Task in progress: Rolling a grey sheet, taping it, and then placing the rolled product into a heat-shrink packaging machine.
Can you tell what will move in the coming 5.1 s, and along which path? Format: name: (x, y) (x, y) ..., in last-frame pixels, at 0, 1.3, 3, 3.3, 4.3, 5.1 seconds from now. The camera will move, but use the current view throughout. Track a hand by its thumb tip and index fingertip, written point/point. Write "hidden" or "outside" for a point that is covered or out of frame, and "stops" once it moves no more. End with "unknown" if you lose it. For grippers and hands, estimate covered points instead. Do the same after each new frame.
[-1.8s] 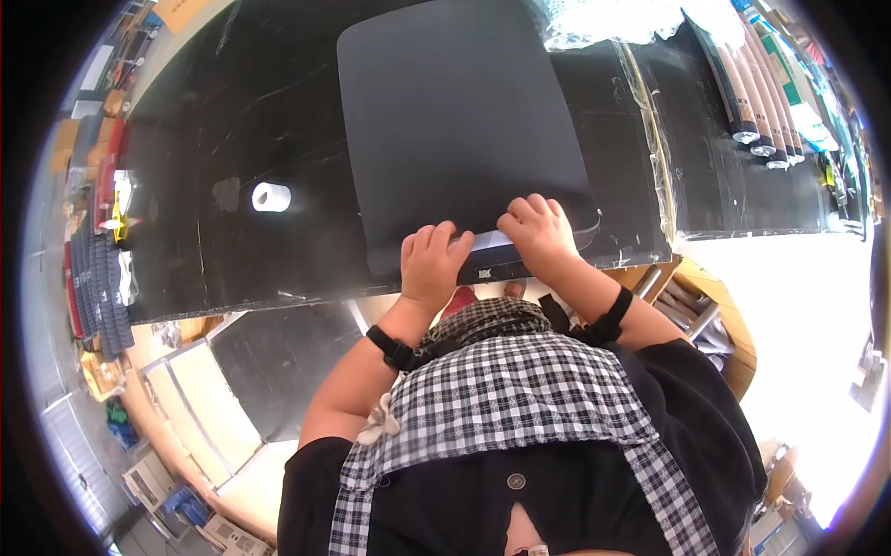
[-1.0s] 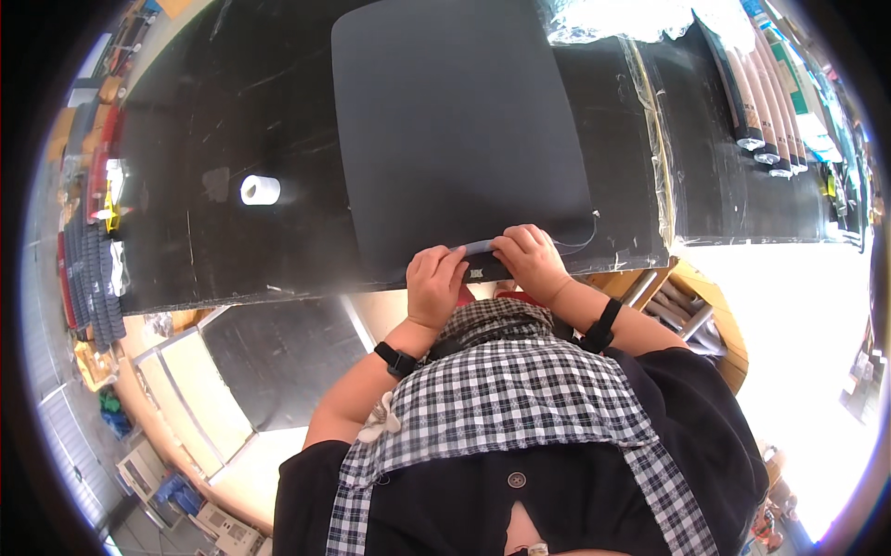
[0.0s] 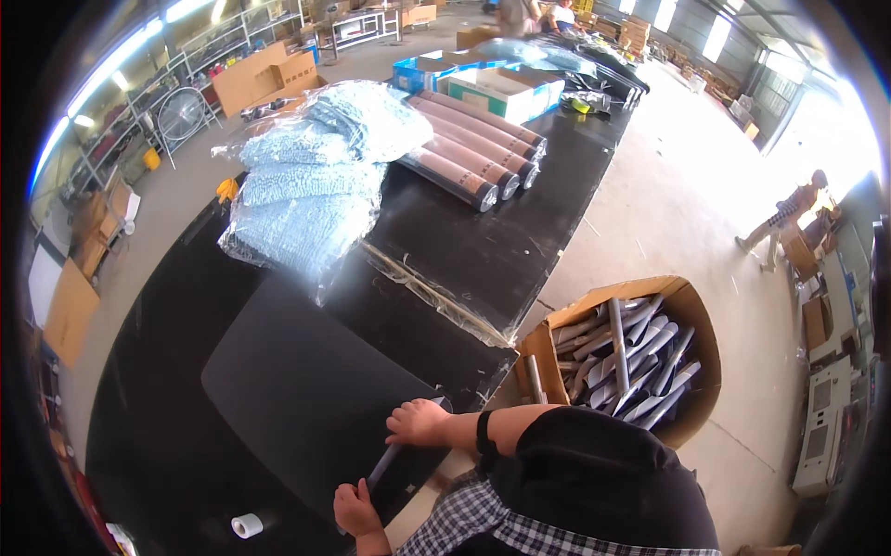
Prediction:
grey sheet with blue printed side: (313, 396) (315, 400) (294, 392) (289, 385) (266, 378) (403, 499)
left hand: (362, 481)/(358, 497) (370, 497)/(357, 501) (336, 450)/(309, 432) (339, 450)/(310, 429) (264, 393)/(248, 378) (413, 529)/(391, 513)
right hand: (393, 444)/(401, 428) (411, 446)/(412, 429) (358, 431)/(355, 409) (332, 424)/(316, 386) (271, 397)/(262, 358) (435, 512)/(420, 490)

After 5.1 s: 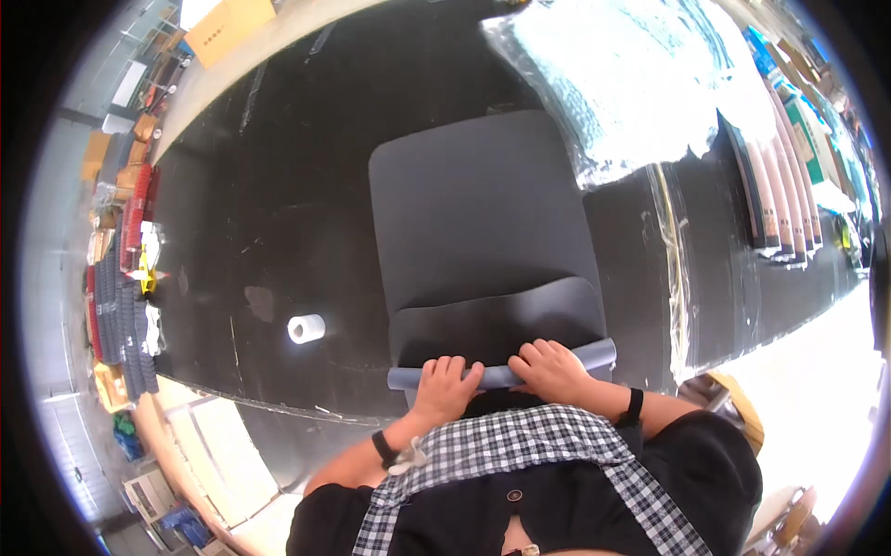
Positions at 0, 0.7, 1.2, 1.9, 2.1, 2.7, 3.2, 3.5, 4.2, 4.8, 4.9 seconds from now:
grey sheet with blue printed side: (498, 354) (483, 275) (511, 334) (510, 338) (511, 338) (493, 331) (507, 343) (504, 336) (509, 333) (508, 320) (506, 317)
small roll of clear tape: (306, 328) (306, 328) (306, 328) (306, 328) (306, 328) (306, 328) (329, 316) (363, 303) (508, 329) (521, 339) (524, 349)
left hand: (479, 384)/(479, 358) (480, 297)/(469, 263) (491, 342)/(493, 318) (532, 313)/(560, 282) (531, 316)/(560, 286) (485, 351)/(493, 314) (357, 319)/(331, 307) (364, 303)/(366, 299) (504, 326)/(499, 323) (500, 342)/(500, 326) (501, 355)/(504, 336)
right hand: (514, 386)/(521, 358) (495, 295)/(501, 262) (580, 311)/(610, 295) (570, 328)/(596, 316) (572, 331)/(596, 321) (544, 311)/(563, 284) (527, 359)/(538, 331) (517, 355)/(527, 317) (516, 326)/(512, 308) (506, 292)/(508, 289) (504, 294)/(507, 293)

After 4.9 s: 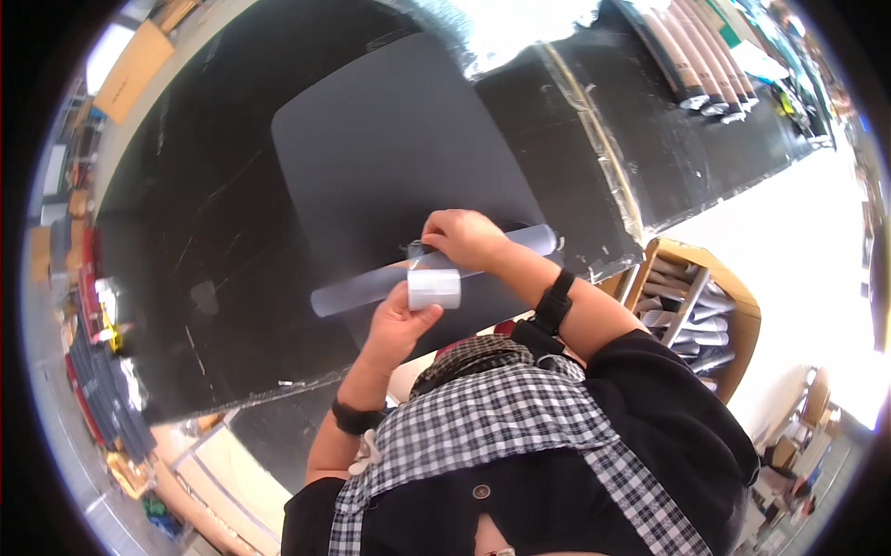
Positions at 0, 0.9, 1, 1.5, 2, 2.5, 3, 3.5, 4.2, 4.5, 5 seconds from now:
grey sheet with blue printed side: (437, 264) (428, 245) (441, 246) (365, 69) (365, 131) (395, 202) (407, 202) (408, 199) (403, 189) stops
small roll of clear tape: (434, 289) (221, 299) stops
left hand: (436, 306)/(436, 284) (294, 255)/(330, 264) (327, 248)/(386, 265) (266, 83)/(272, 64) (317, 197)/(309, 188) (340, 306)/(309, 292) (350, 306)/(344, 305) (383, 313)/(362, 300) (432, 307)/(434, 287) (437, 305)/(433, 287) (424, 292)/(417, 290)
right hand: (428, 239)/(433, 237) (479, 261)/(466, 223) (487, 259)/(466, 223) (407, 71)/(397, 62) (464, 171)/(472, 158) (512, 249)/(531, 217) (513, 213)/(527, 201) (515, 255)/(519, 231) (470, 287)/(462, 278) (466, 288)/(461, 277) (460, 276)/(469, 268)

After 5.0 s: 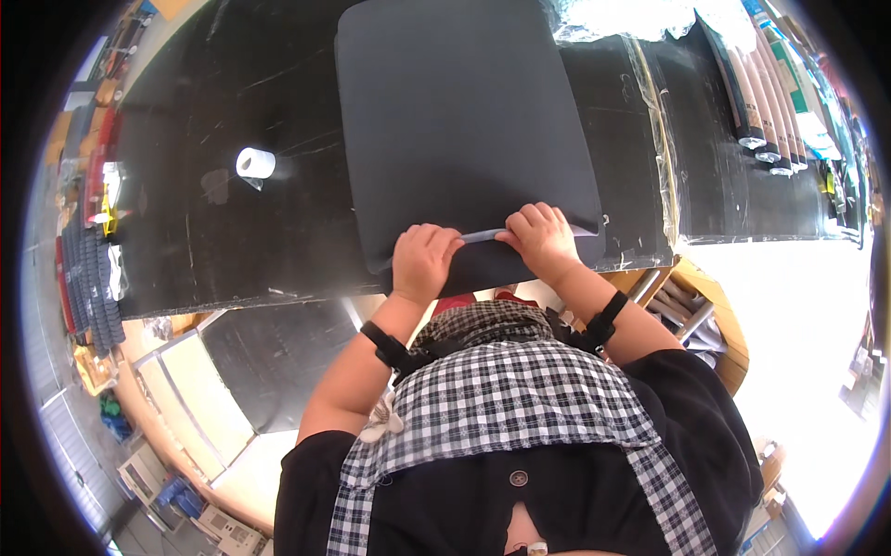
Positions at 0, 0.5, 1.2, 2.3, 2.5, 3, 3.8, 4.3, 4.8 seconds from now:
grey sheet with blue printed side: (464, 125) (462, 121) (459, 109) (452, 75) (443, 78) (443, 110) (450, 77) (476, 232) (462, 173)
left hand: (460, 242)/(453, 239) (427, 223)/(409, 236) (414, 207)/(398, 210) (445, 152)/(447, 115) (434, 129)/(429, 88) (464, 147)/(441, 100) (434, 100)/(429, 79) (459, 278)/(458, 244) (464, 197)/(441, 152)
right hand: (501, 236)/(512, 230) (533, 211)/(555, 211) (537, 189)/(554, 182) (496, 141)/(512, 118) (487, 161)/(502, 110) (489, 118)/(502, 74) (474, 96)/(473, 66) (494, 272)/(500, 236) (472, 179)/(476, 150)

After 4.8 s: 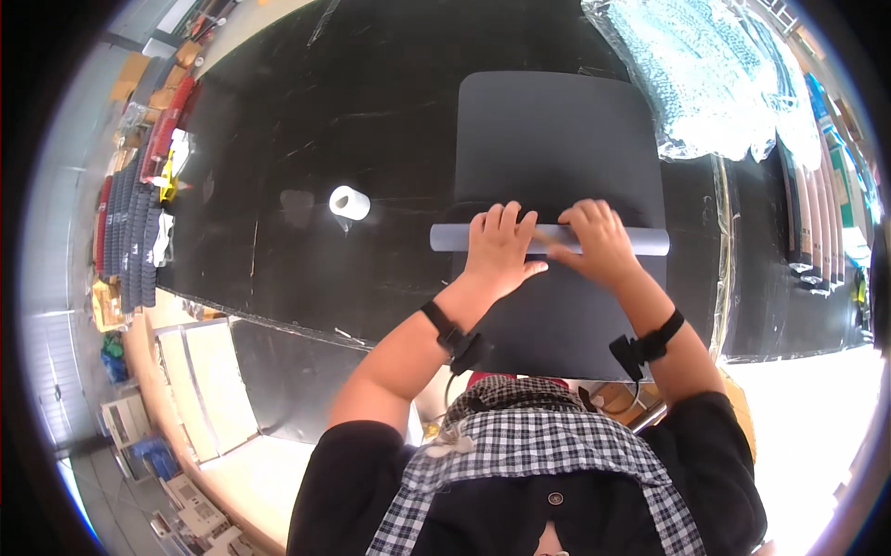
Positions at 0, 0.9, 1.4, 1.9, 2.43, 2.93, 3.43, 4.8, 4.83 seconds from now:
grey sheet with blue printed side: (548, 239) (536, 299) (541, 290) (542, 291) (542, 282) (540, 260) (540, 200) (561, 212) (562, 208)
small roll of clear tape: (349, 203) (397, 201) (544, 294) (540, 330) (531, 321) (535, 286) (535, 230) (551, 242) (554, 237)
left hand: (543, 260)/(535, 213) (393, 203)/(404, 205) (544, 308)/(546, 300) (537, 336)/(540, 335) (533, 258)/(531, 250) (540, 302)/(533, 290) (545, 238)/(541, 231) (545, 246)/(544, 241) (549, 241)/(547, 236)
right hand: (556, 247)/(567, 221) (537, 323)/(553, 283) (570, 258)/(544, 248) (548, 267)/(552, 262) (551, 262)/(559, 243) (537, 261)/(560, 213) (545, 206)/(556, 191) (543, 211)/(563, 191) (546, 207)/(565, 189)

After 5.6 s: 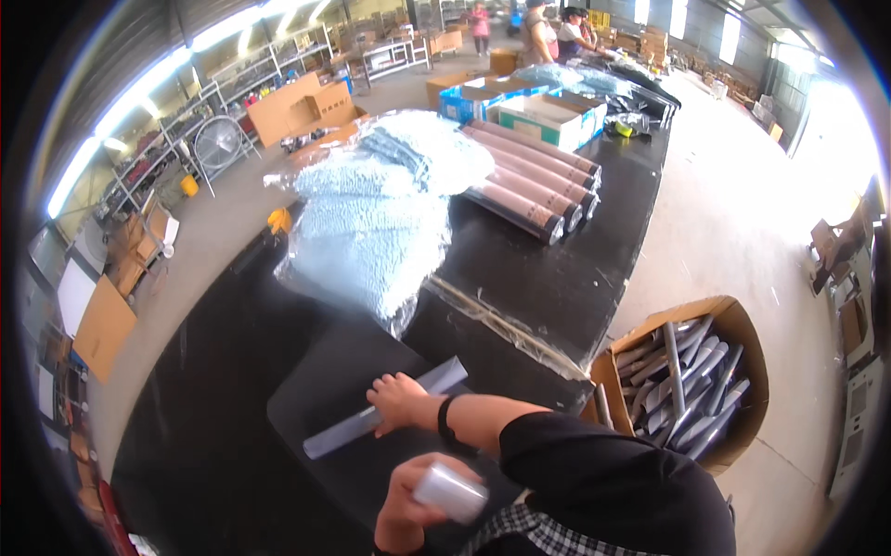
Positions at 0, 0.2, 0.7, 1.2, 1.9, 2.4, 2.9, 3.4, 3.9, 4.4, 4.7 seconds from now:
grey sheet with blue printed side: (386, 410) (411, 417) (709, 347) hidden hidden hidden hidden hidden hidden hidden hidden
small roll of clear tape: (450, 493) (374, 483) outside stops
grey sheet with blue printed side: (387, 448) (387, 448) (387, 448) (392, 494) (410, 463) (379, 463) (383, 448) (382, 447) (377, 447) stops
left hand: (429, 495)/(437, 464) (372, 491)/(363, 480) (312, 555)/outside (372, 517)/(345, 505) (412, 498)/(394, 475) (353, 527)/(327, 519) (435, 526)/(429, 520) (448, 527)/(437, 519) (438, 526)/(432, 525) (415, 518)/(402, 532) (413, 520)/(401, 534)
right hand: (381, 437)/(379, 405) (412, 433)/(410, 407) (624, 376)/(642, 348) (505, 452)/(505, 421) (509, 455)/(495, 426) (480, 462)/(469, 428) (466, 498)/(464, 491) (473, 504)/(461, 498) (463, 502)/(459, 494) (461, 473)/(475, 460) (457, 471)/(470, 461)

